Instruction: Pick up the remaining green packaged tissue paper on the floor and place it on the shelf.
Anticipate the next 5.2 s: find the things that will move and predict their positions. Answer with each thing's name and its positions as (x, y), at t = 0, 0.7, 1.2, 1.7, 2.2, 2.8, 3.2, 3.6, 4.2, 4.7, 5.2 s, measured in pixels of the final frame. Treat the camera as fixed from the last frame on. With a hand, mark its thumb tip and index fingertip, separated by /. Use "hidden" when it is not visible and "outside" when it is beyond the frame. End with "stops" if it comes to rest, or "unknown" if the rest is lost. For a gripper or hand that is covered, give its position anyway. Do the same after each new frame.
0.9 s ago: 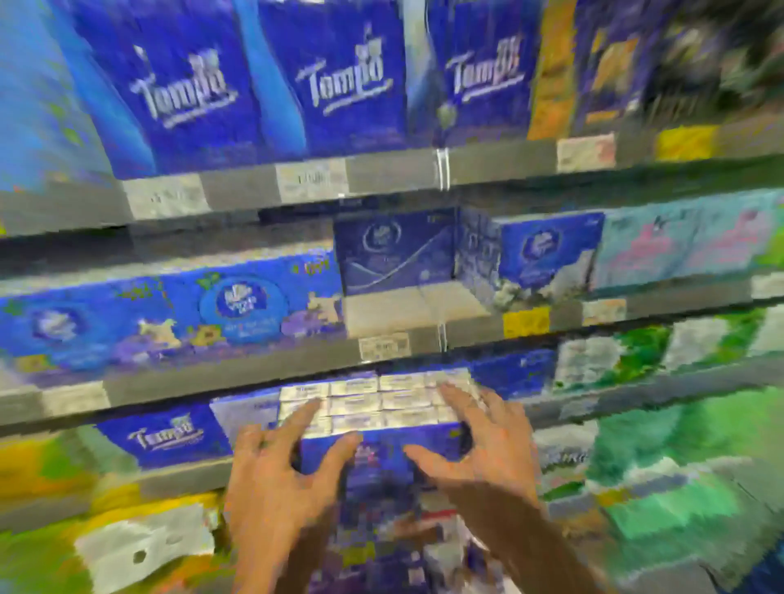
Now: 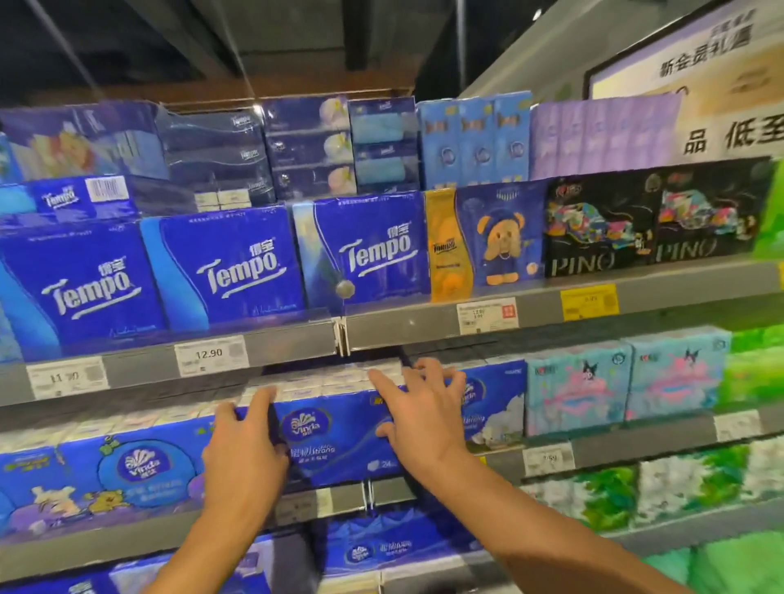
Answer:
dark blue Vinda tissue multipack: (337, 429) (323, 412) (327, 410) (326, 417) (326, 417) (326, 417) (326, 417) (326, 417) (326, 417) hidden hidden
dark blue Vinda tissue multipack: hidden hidden hidden outside outside outside outside outside outside (301, 450) (316, 436)
left hand: (279, 449)/(273, 394) (281, 400)/(278, 394) (299, 421)/(280, 394) outside/(246, 585) outside outside outside outside outside/(272, 579) (272, 475)/(252, 399) (291, 428)/(278, 376)
right hand: (381, 446)/(381, 381) (377, 388)/(377, 378) (373, 405)/(371, 383) outside/(332, 562) outside outside outside outside outside/(395, 587) (364, 457)/(385, 391) (365, 418)/(376, 370)

